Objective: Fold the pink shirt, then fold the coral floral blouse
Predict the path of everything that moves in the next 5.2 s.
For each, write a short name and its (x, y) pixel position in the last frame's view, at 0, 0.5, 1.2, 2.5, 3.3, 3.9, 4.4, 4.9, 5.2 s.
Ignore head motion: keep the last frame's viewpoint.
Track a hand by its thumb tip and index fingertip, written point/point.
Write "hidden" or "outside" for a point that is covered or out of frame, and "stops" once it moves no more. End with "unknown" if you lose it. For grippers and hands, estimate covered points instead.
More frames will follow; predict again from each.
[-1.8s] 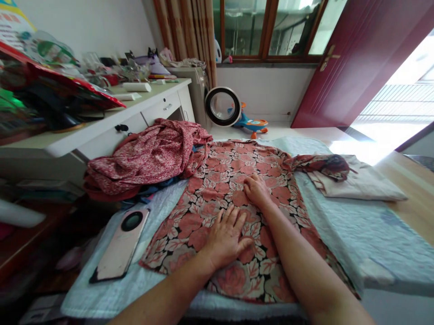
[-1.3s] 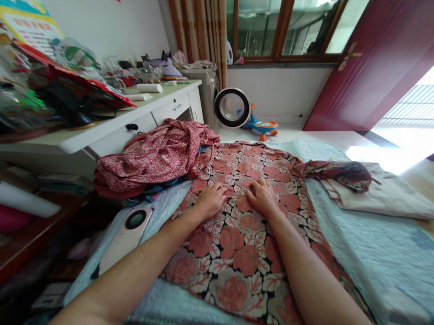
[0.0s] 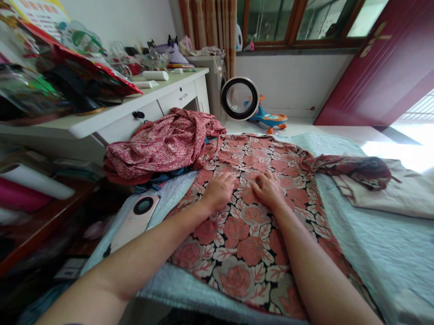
left hand: (232, 185)/(235, 182) (222, 191)/(225, 187) (232, 166)/(234, 164) (251, 170)/(245, 162) (251, 171)/(245, 161) (243, 166)/(241, 159) (232, 154)/(231, 151) (249, 154)/(248, 150) (243, 145)/(239, 143)
right hand: (253, 183)/(255, 181) (254, 183)/(256, 181) (254, 182)/(255, 180) (264, 179)/(270, 173) (259, 167)/(259, 162) (248, 172)/(245, 167) stops

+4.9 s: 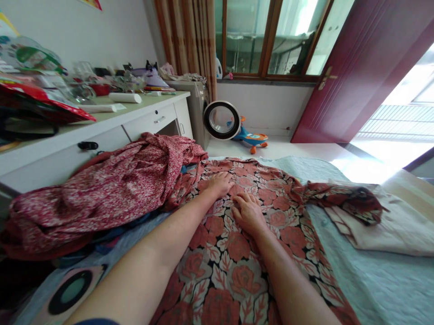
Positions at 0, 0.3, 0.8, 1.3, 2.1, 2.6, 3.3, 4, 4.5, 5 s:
left hand: (233, 183)/(233, 178) (226, 172)/(223, 169) (232, 171)/(232, 167) (225, 169)/(221, 165) (238, 202)/(241, 195) (246, 213)/(243, 199) (246, 213)/(244, 199) (246, 213)/(245, 199) (246, 213)/(245, 199) (245, 212)/(241, 197)
right hand: (233, 207)/(231, 200) (234, 207)/(231, 200) (234, 207)/(231, 199) (234, 207)/(231, 199) (249, 197)/(248, 187) (281, 189)/(274, 186) (272, 168)/(267, 167) (263, 160)/(262, 161) (264, 162)/(264, 162) (353, 191)/(356, 178)

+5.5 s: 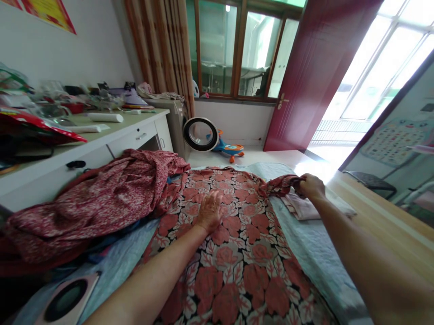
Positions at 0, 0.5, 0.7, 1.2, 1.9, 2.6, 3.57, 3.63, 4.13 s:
coral floral blouse: (218, 230) (218, 235) (216, 235) (215, 237) (215, 238) (201, 239) (201, 237) (201, 236) (203, 240)
right hand: (301, 182)/(297, 180) (253, 219)/(243, 209) (281, 244)/(274, 230) (297, 277)/(298, 270) (304, 293)/(297, 289) (261, 302)/(256, 299) (268, 300)/(263, 304) (265, 310)/(260, 312) outside

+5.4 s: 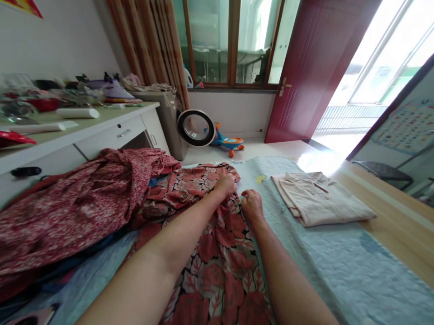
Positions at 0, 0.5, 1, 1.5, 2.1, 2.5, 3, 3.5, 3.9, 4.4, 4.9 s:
coral floral blouse: (201, 240) (206, 233) (206, 230) (208, 229) (209, 229) (209, 227) (209, 227) (209, 228) (208, 229) (202, 237) (195, 256)
left hand: (235, 184)/(237, 183) (238, 176)/(238, 175) (232, 168)/(230, 168) (234, 171)/(233, 171) (235, 164)/(233, 163) (233, 168)/(236, 163) (234, 170)/(234, 167) (239, 182)/(238, 179) (239, 180)/(239, 175) (224, 223)/(228, 216) (226, 244)/(232, 230)
right hand: (246, 198)/(241, 195) (237, 197)/(238, 197) (237, 197)/(238, 198) (238, 197)/(238, 199) (240, 196)/(241, 199) (241, 197)/(240, 200) (242, 198)/(242, 200) (243, 198)/(243, 198) (242, 200)/(238, 197) (234, 202)/(239, 198) (239, 213)/(239, 206)

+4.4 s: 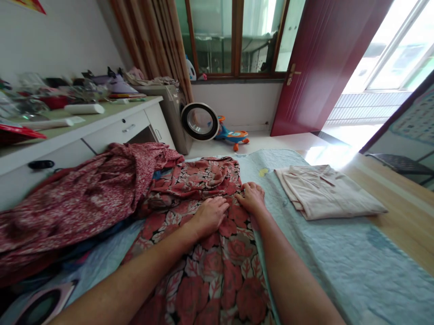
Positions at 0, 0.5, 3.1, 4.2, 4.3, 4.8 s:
coral floral blouse: (203, 227) (196, 245) (201, 242) (200, 243) (199, 243) (190, 258)
left hand: (225, 215)/(229, 208) (226, 235)/(232, 221) (236, 190)/(238, 193) (242, 221)/(239, 218) (245, 232)/(242, 227) (242, 308)/(238, 275)
right hand: (236, 195)/(241, 190) (240, 206)/(240, 199) (248, 225)/(238, 221) (250, 226)/(240, 221) (250, 225)/(239, 221) (260, 255)/(249, 244)

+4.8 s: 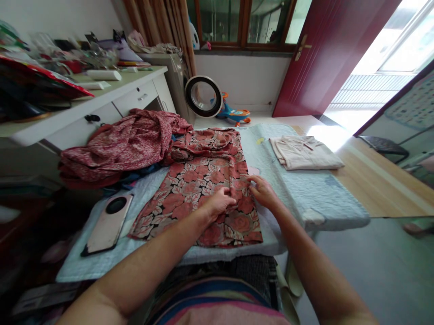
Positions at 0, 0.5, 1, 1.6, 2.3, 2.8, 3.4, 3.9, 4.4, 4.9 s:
coral floral blouse: (206, 182) (202, 187) (202, 190) (204, 190) (206, 183) (207, 178) (208, 174) stops
left hand: (238, 205)/(236, 193) (240, 227)/(243, 216) (246, 227)/(244, 208) (234, 234)/(239, 231) (233, 206)/(236, 206) (230, 161)/(233, 161) (229, 156)/(229, 154) (219, 151)/(219, 148) stops
right hand: (251, 187)/(245, 181) (254, 229)/(251, 224) (255, 232)/(258, 216) (261, 243)/(255, 241) (243, 180)/(241, 183) (236, 157)/(236, 161) (238, 144)/(242, 146) (241, 144)/(241, 145) (243, 140)/(244, 139) (233, 136)/(232, 135)

